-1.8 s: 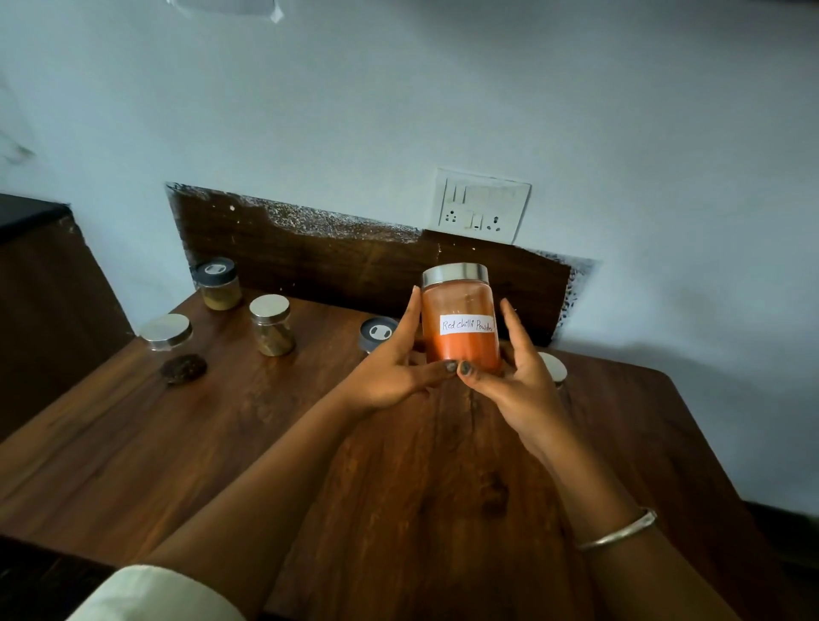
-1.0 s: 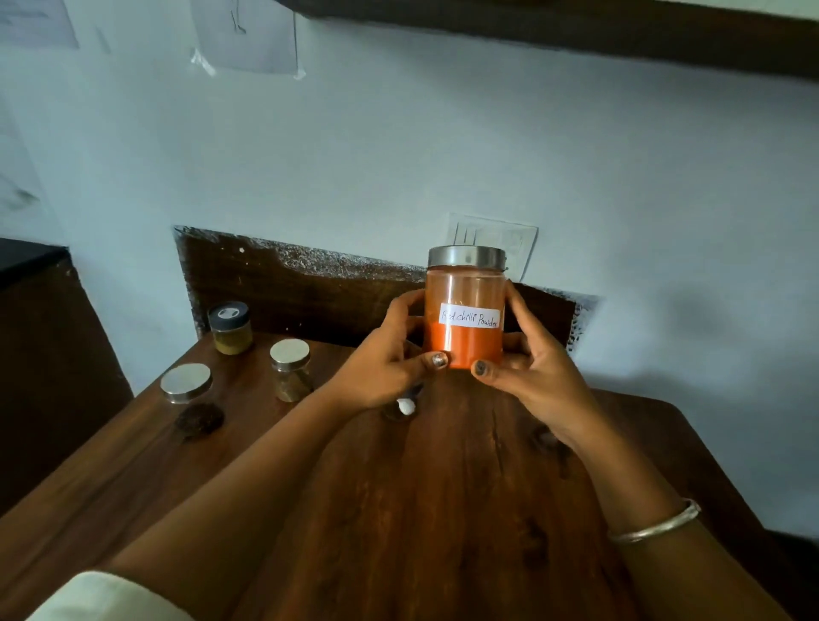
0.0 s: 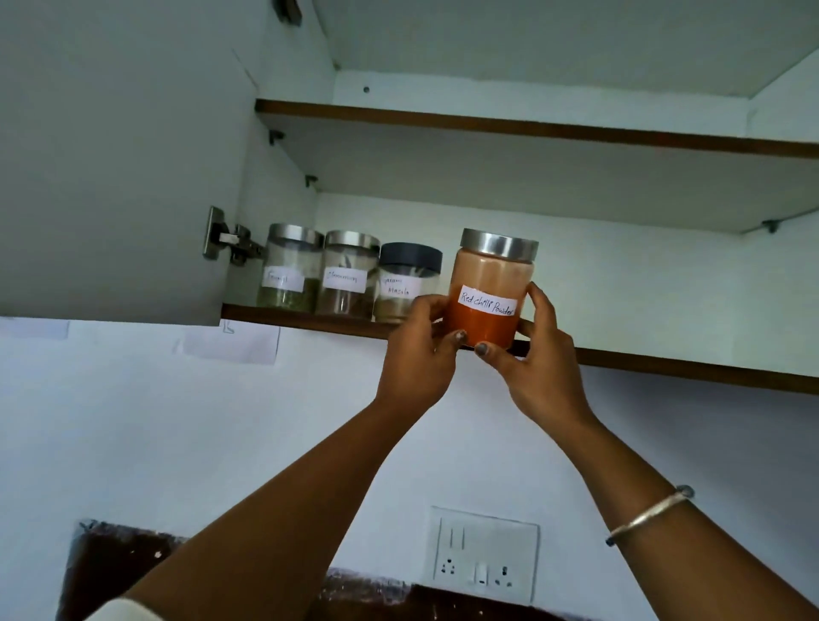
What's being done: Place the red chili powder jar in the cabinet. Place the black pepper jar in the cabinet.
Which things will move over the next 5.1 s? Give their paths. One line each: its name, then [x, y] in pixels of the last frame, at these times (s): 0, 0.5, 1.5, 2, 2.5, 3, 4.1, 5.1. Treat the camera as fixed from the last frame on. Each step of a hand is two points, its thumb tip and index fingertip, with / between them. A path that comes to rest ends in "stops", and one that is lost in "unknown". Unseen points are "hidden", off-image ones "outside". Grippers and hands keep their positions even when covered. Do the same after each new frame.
red chili powder jar: [489, 292] [486, 292] [467, 291] stops
left hand: [462, 330]/[451, 301] [470, 330]/[466, 304] [506, 451]/[502, 358] outside outside outside outside outside
right hand: [468, 342]/[517, 287] [473, 329]/[511, 311] [481, 420]/[501, 361] outside outside outside outside outside

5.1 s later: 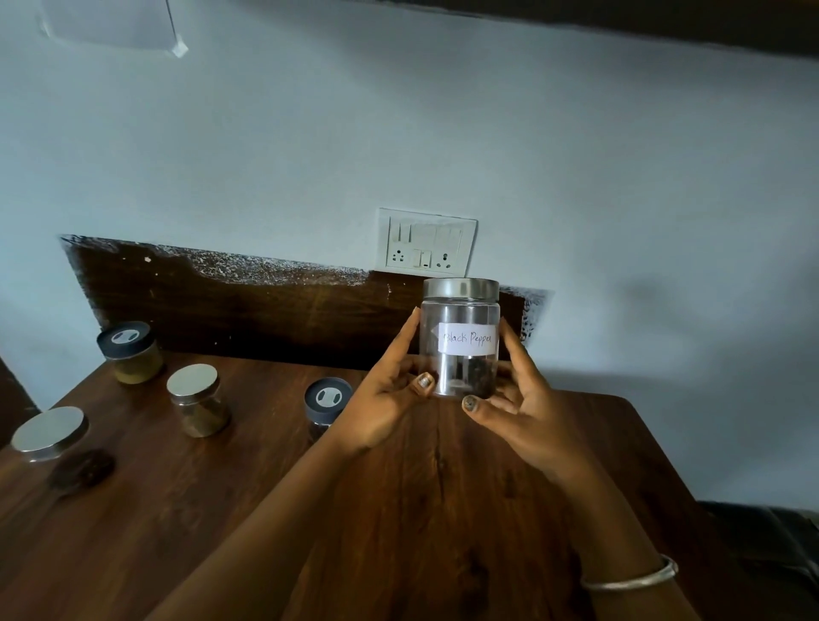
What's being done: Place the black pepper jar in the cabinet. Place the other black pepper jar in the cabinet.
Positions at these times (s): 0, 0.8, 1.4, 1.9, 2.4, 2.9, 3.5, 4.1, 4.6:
black pepper jar with steel lid: [459, 337] [436, 319] [429, 256] outside outside outside outside outside outside
left hand: [453, 376]/[417, 309] [430, 371]/[393, 303] [415, 306]/[382, 227] outside outside outside outside [385, 109]/[388, 18] [319, 311]/[330, 257]
right hand: [461, 406]/[499, 317] [440, 382]/[489, 292] [423, 321]/[469, 232] [470, 17]/outside outside outside outside [373, 113]/outside [315, 302]/[347, 239]

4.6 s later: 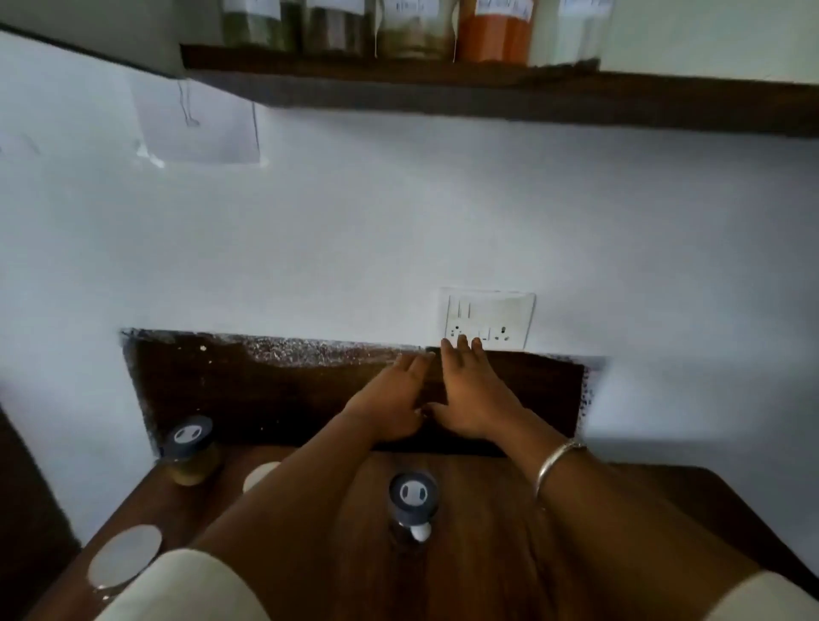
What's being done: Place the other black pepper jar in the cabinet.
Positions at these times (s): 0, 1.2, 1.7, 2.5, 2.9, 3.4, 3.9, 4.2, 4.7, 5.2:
black pepper jar with dark grey lid: [413, 510] [418, 513] [440, 489] [447, 528] [485, 503] [549, 489] [570, 461] [616, 417] [689, 120] outside
left hand: [425, 410]/[428, 350] [402, 526]/[405, 483] [426, 482]/[419, 465] [451, 539]/[422, 484] [487, 521]/[446, 456] [534, 527]/[470, 441] [539, 496]/[491, 426] [587, 457]/[536, 377] [653, 182]/[633, 91] [684, 47]/outside
right hand: [423, 401]/[447, 333] [414, 519]/[436, 468] [439, 500]/[461, 448] [458, 546]/[444, 513] [505, 541]/[512, 460] [557, 567]/[556, 441] [591, 526]/[610, 424] [618, 473]/[649, 377] [660, 193]/[697, 139] [702, 54]/outside

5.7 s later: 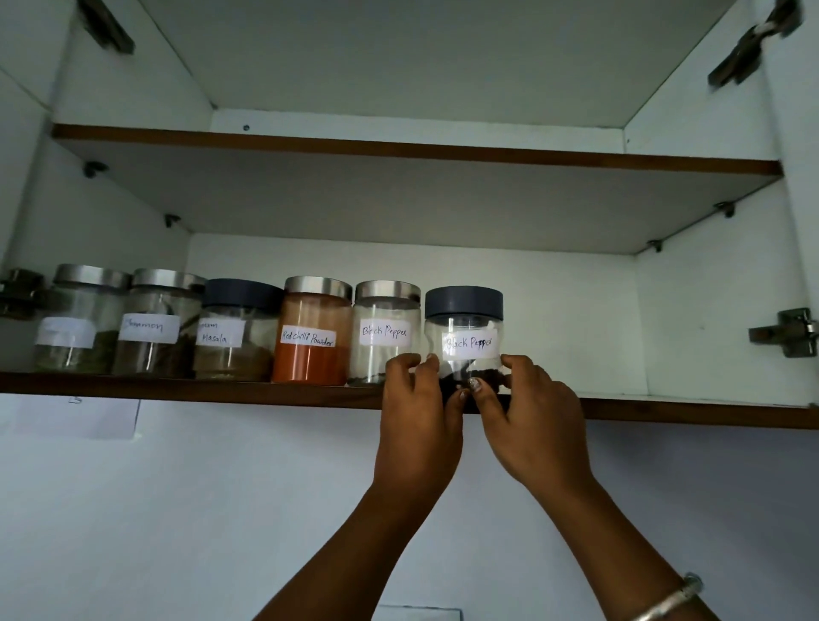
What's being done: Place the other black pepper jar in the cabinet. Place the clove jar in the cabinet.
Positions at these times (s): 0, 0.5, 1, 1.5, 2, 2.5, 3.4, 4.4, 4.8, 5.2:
left hand: [459, 386]/[436, 350] [455, 399]/[427, 339] [399, 562]/[396, 458] outside unknown
right hand: [473, 377]/[498, 355] [462, 396]/[508, 355] [364, 584]/[387, 457] outside unknown

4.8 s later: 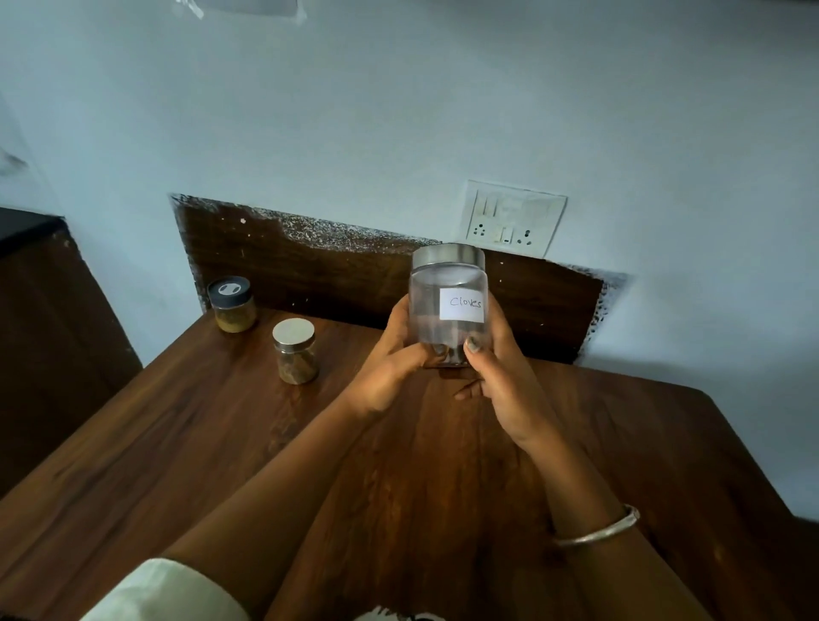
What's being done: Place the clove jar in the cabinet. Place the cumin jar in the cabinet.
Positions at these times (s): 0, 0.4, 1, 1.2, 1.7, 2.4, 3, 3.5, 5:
clove jar with steel lid: [449, 305] [495, 305] [611, 209] [667, 141] outside outside outside outside outside
left hand: [447, 357]/[432, 296] [487, 360]/[454, 270] [564, 286]/[549, 181] [616, 219]/[600, 104] outside outside outside [756, 17]/outside [280, 372]/[272, 336]
right hand: [451, 340]/[476, 287] [485, 363]/[536, 284] [576, 296]/[657, 202] [615, 231]/[716, 131] outside outside outside [699, 47]/outside [278, 356]/[299, 312]

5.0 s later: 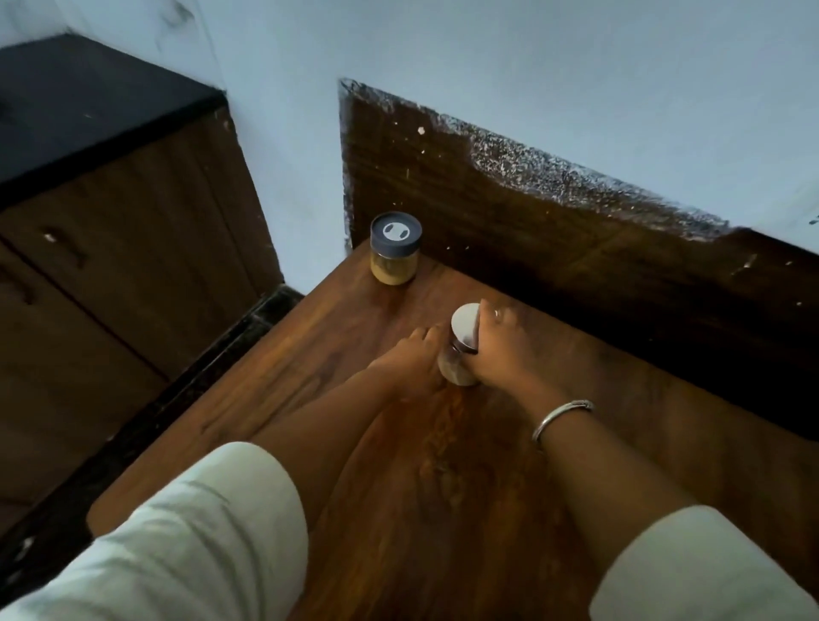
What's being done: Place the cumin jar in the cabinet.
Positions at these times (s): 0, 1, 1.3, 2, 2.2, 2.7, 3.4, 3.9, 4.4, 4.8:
steel-lidded jar of brown spice labeled cinnamon: [466, 344] [724, 465] outside outside outside outside outside hidden hidden hidden
left hand: [453, 382]/[447, 321] outside/[697, 359] outside outside outside outside outside unknown
right hand: [450, 353]/[486, 295] [804, 477]/[797, 419] outside outside outside outside unknown

